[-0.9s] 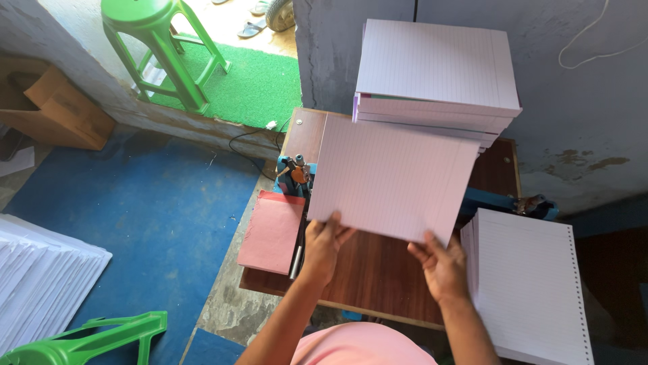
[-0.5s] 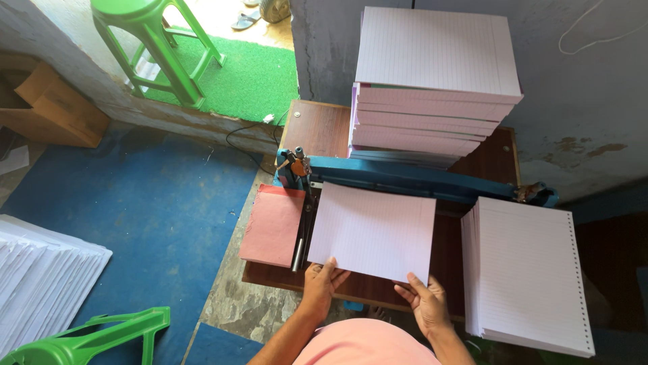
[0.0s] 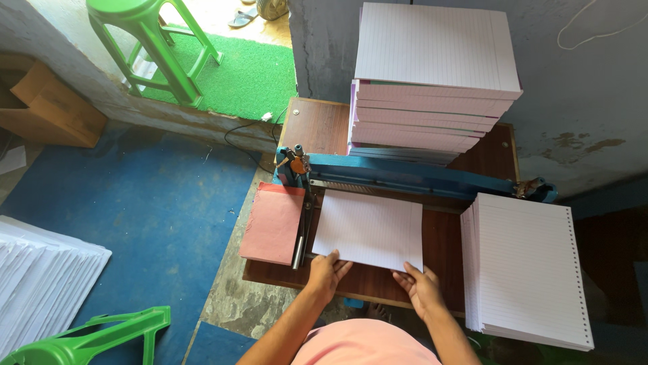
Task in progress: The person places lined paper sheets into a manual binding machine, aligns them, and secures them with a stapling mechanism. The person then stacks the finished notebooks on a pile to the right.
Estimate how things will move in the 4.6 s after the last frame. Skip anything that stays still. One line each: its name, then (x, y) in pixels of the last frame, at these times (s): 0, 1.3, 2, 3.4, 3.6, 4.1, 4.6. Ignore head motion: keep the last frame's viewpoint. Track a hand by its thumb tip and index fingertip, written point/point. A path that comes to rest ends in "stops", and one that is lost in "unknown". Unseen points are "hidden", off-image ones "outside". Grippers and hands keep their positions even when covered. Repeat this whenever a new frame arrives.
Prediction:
left hand: (336, 247)/(344, 247) (326, 236)/(329, 236) (332, 238)/(334, 238) (336, 236)/(335, 238) (336, 237)/(334, 239) (332, 236)/(335, 236) (335, 242)/(340, 244)
right hand: (403, 258)/(401, 258) (391, 255)/(402, 235) (391, 255)/(411, 233) (412, 240)/(409, 238) (412, 240)/(408, 237) (408, 237)/(407, 237) (401, 241)/(397, 238)

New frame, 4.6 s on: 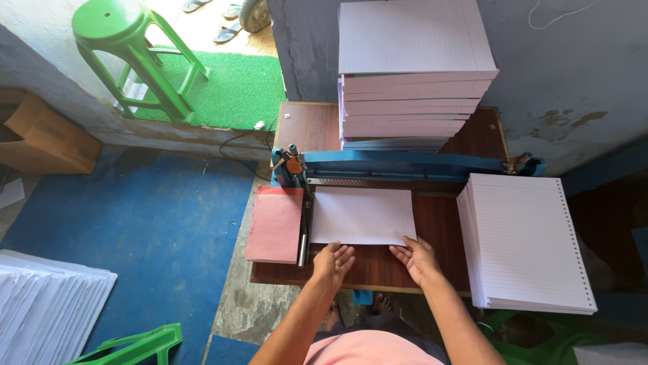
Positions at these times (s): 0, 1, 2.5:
thin bunch of lined paper sheets: (362, 216) (385, 205) (527, 243)
left hand: (338, 239)/(343, 240) (376, 213)/(383, 199) (480, 219)/(474, 218)
right hand: (403, 231)/(399, 228) (448, 217)/(427, 211) (571, 261)/(572, 254)

